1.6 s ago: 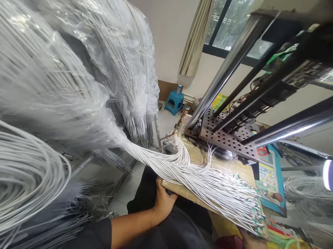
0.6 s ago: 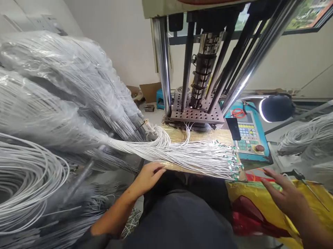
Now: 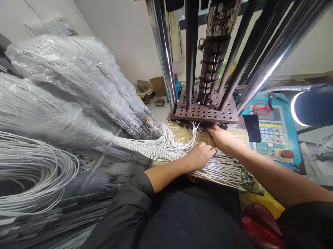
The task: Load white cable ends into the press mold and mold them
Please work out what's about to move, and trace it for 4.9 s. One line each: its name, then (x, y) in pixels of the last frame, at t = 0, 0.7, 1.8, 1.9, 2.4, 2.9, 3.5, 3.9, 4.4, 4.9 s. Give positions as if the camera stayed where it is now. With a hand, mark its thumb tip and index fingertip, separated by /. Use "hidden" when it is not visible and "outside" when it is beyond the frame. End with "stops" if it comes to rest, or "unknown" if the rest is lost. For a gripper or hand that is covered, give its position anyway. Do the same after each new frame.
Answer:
bunch of white cables with green ends: hidden hidden (221, 154) (229, 152) (234, 156) (239, 159) (236, 155) (230, 149) (225, 143) (239, 157)
left hand: (212, 156)/(213, 153) (210, 156)/(212, 153) (229, 160)/(219, 158) (236, 158)/(225, 155) (243, 163)/(233, 162) (247, 167)/(236, 166) (244, 163)/(229, 163) (235, 157)/(224, 157) (233, 150)/(223, 149) (250, 167)/(237, 169)
right hand: (213, 134)/(208, 130) (273, 176)/(269, 165) (277, 196)/(275, 189) (275, 196)/(274, 189) (271, 182)/(269, 174) (257, 161)/(253, 143) (234, 155)/(235, 135) (229, 152)/(239, 135) (239, 154)/(258, 138) (253, 154)/(246, 146)

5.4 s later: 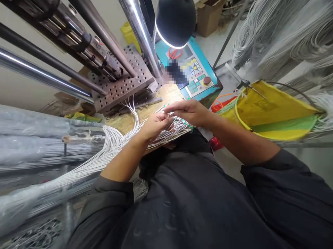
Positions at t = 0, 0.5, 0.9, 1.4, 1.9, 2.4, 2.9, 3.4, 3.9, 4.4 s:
long metal jig bar: (148, 104) (148, 104) (148, 104) (148, 104) (148, 104) (145, 105) (160, 106) (163, 110) (165, 111) (166, 107)
bunch of white cables with green ends: (169, 117) (166, 117) (162, 116) (156, 114) (151, 112) (137, 118) (165, 115) (172, 116) (170, 116) (168, 113)
left hand: (174, 117)/(172, 125) (173, 118)/(171, 119) (164, 119)/(161, 119) (166, 116)/(170, 118) (152, 108)/(155, 114) (138, 114)/(142, 119) (166, 119)/(169, 120) (170, 120)/(174, 121) (170, 120)/(173, 121) (169, 114)/(167, 118)
right hand: (173, 111)/(164, 110) (169, 115)/(161, 103) (153, 105)/(142, 94) (156, 110)/(143, 101) (161, 102)/(154, 94) (151, 105)/(148, 107) (174, 111)/(168, 109) (177, 114)/(170, 110) (177, 118)/(171, 110) (179, 114)/(172, 105)

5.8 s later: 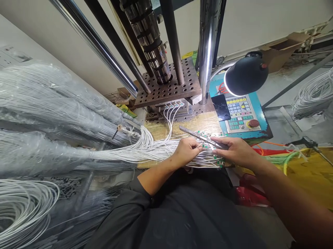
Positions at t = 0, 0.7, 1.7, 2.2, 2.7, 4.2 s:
long metal jig bar: (203, 138) (203, 140) (205, 142) (205, 143) (206, 140) (213, 140)
left hand: (204, 148)/(200, 151) (204, 149)/(199, 154) (205, 153)/(200, 156) (205, 153)/(200, 157) (205, 149)/(199, 153) (201, 135)/(200, 136)

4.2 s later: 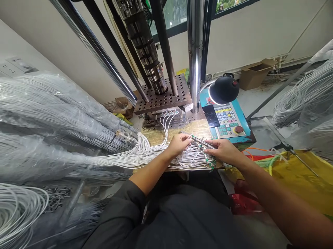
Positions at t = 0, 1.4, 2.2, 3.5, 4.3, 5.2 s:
long metal jig bar: (204, 143) (197, 141) stops
left hand: (193, 139)/(193, 140) (191, 144)/(189, 150) (191, 144)/(188, 150) (185, 140)/(186, 143) (184, 143)/(185, 148) (184, 143)/(185, 148)

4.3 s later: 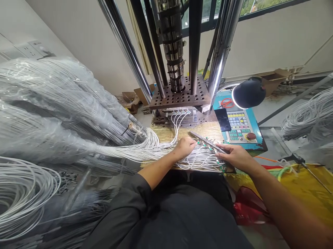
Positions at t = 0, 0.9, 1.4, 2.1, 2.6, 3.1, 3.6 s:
left hand: (195, 144)/(196, 149) (195, 144)/(195, 149) (195, 144)/(195, 149) (195, 143)/(194, 149) (204, 147)/(199, 143) (203, 147)/(199, 142) (175, 122)/(173, 124)

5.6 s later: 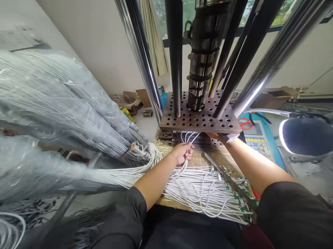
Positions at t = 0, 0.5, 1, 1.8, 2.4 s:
long metal jig bar: hidden hidden (199, 147) (188, 150) (188, 150)
left hand: (191, 143)/(193, 147) (190, 150)/(187, 156) unknown

